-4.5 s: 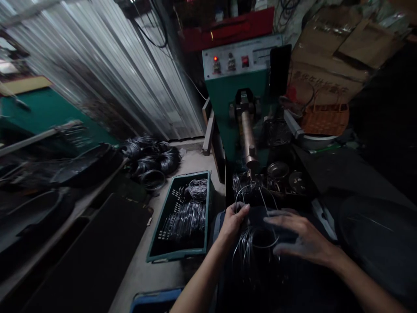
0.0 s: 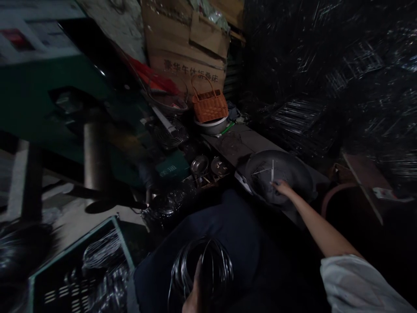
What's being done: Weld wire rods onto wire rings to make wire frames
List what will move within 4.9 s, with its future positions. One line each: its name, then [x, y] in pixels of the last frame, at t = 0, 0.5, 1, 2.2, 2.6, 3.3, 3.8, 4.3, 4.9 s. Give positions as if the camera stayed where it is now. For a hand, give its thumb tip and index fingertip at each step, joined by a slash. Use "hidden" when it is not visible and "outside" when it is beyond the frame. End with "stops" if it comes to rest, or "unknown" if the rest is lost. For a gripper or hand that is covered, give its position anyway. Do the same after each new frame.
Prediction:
wire ring with cross rods: hidden hidden [189, 247] [169, 236] [163, 234] [155, 235] [138, 211] [120, 193] [124, 245]
bunch of straight wire rods: hidden hidden [250, 181] [184, 287] [185, 282] [178, 280] [176, 250] [165, 222] [170, 254]

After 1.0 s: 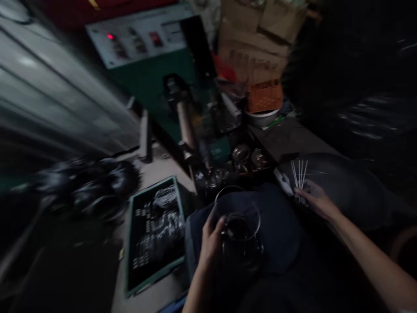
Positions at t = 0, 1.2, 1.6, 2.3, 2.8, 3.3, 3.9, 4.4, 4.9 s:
wire ring with cross rods: [237, 213] [223, 199] [220, 196] [217, 193] [205, 173] [194, 156] [194, 193] [204, 220] [202, 215]
bunch of straight wire rods: [300, 177] [234, 238] [235, 235] [232, 231] [229, 210] [222, 187] [235, 208] [247, 222] [243, 235]
left hand: [221, 219]/[217, 206] [206, 206]/[205, 193] [204, 202]/[203, 190] [200, 200]/[200, 187] [193, 180]/[193, 171] [184, 161]/[184, 155] [183, 187]/[187, 190] [191, 211]/[194, 217] [190, 206]/[192, 213]
right hand: [291, 190]/[291, 188] [226, 228]/[209, 220] [227, 224]/[209, 217] [226, 222]/[208, 215] [214, 196]/[212, 193] [205, 174]/[204, 175] [216, 202]/[207, 199] [226, 232]/[224, 222] [227, 228]/[212, 221]

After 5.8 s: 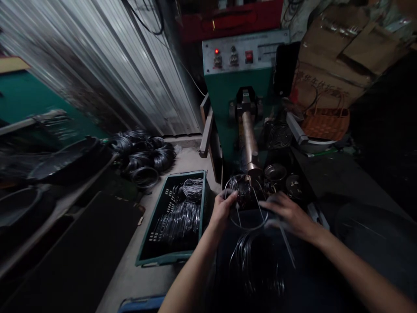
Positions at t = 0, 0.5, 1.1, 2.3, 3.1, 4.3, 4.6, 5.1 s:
wire ring with cross rods: [246, 202] [237, 173] [216, 179] hidden hidden hidden hidden hidden
wire ring with cross rods: hidden hidden hidden [266, 235] [273, 225] [273, 213] [257, 183] [252, 170]
bunch of straight wire rods: [286, 242] [280, 170] [301, 206] [289, 298] [283, 274] [287, 264] [280, 223] [276, 207]
left hand: [238, 194]/[234, 198] [232, 165]/[228, 170] [222, 178]/[217, 181] [254, 242]/[250, 230] [257, 230]/[254, 217] [255, 218]/[252, 206] [246, 186]/[243, 179] [243, 175]/[240, 169]
right hand: [269, 221]/[261, 207] [256, 173]/[256, 177] [291, 213]/[286, 209] [273, 281]/[262, 257] [275, 257]/[259, 237] [273, 246]/[258, 227] [264, 204]/[260, 200] [259, 187]/[259, 189]

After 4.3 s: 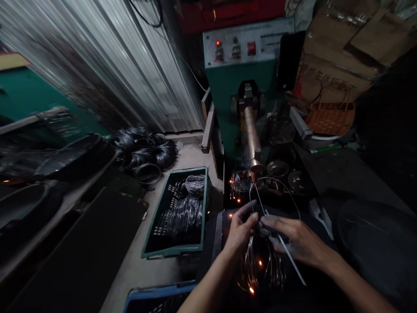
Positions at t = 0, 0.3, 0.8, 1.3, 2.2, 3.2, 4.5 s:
wire ring with cross rods: [275, 207] [259, 178] [254, 165] [253, 203] [252, 224] [245, 186] hidden
bunch of straight wire rods: [289, 256] [282, 217] [278, 201] [298, 219] [297, 263] [298, 180] [315, 201]
left hand: [257, 212]/[254, 201] [249, 181]/[245, 174] [245, 170]/[242, 164] [245, 192]/[242, 198] [246, 211]/[242, 219] [240, 181]/[236, 186] [240, 215]/[235, 217]
right hand: [275, 239]/[260, 221] [266, 199]/[262, 194] [262, 182]/[261, 184] [280, 216]/[274, 209] [276, 254]/[261, 229] [270, 186]/[267, 183] [308, 211]/[304, 205]

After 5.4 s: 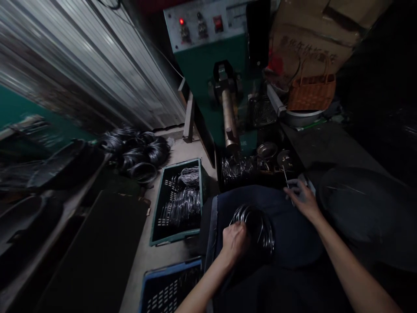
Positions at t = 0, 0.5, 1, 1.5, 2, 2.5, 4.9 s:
wire ring with cross rods: hidden [250, 225] [256, 196] [254, 190] [253, 183] [252, 180] [247, 190]
bunch of straight wire rods: [286, 178] [271, 193] [243, 193] [243, 188] [241, 183] [241, 181] hidden
left hand: [244, 230]/[245, 231] [241, 231]/[242, 229] [239, 197]/[239, 189] [237, 191]/[236, 184] [236, 187]/[235, 179] [235, 184]/[234, 176] [243, 181]/[237, 182]
right hand: [286, 187]/[287, 181] [273, 216]/[267, 199] [250, 223]/[239, 204] [251, 216]/[238, 199] [252, 211]/[238, 196] [251, 208]/[237, 194] [351, 203]/[354, 201]

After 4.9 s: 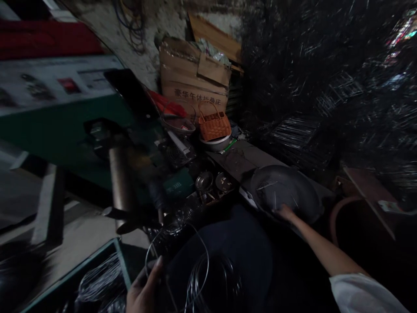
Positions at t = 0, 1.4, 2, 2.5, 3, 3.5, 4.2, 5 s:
wire ring with cross rods: [177, 263] [157, 297] [147, 287] [129, 241] [120, 235] hidden hidden hidden
wire ring with cross rods: hidden hidden hidden hidden hidden hidden [202, 310] [186, 262]
bunch of straight wire rods: [276, 203] [213, 302] [202, 289] [175, 221] [178, 215] [214, 210] [232, 242] [213, 308]
left hand: [165, 259]/[163, 261] [135, 291]/[142, 302] [123, 285]/[135, 287] [109, 242]/[114, 248] [96, 239]/[107, 242] [124, 282]/[117, 292] outside [164, 285]/[164, 264]
right hand: [272, 198]/[273, 196] [192, 307]/[172, 299] [179, 294]/[163, 289] [160, 233]/[154, 229] [153, 224]/[154, 221] [212, 228]/[217, 221] [213, 254]/[215, 250] [195, 301]/[175, 299]

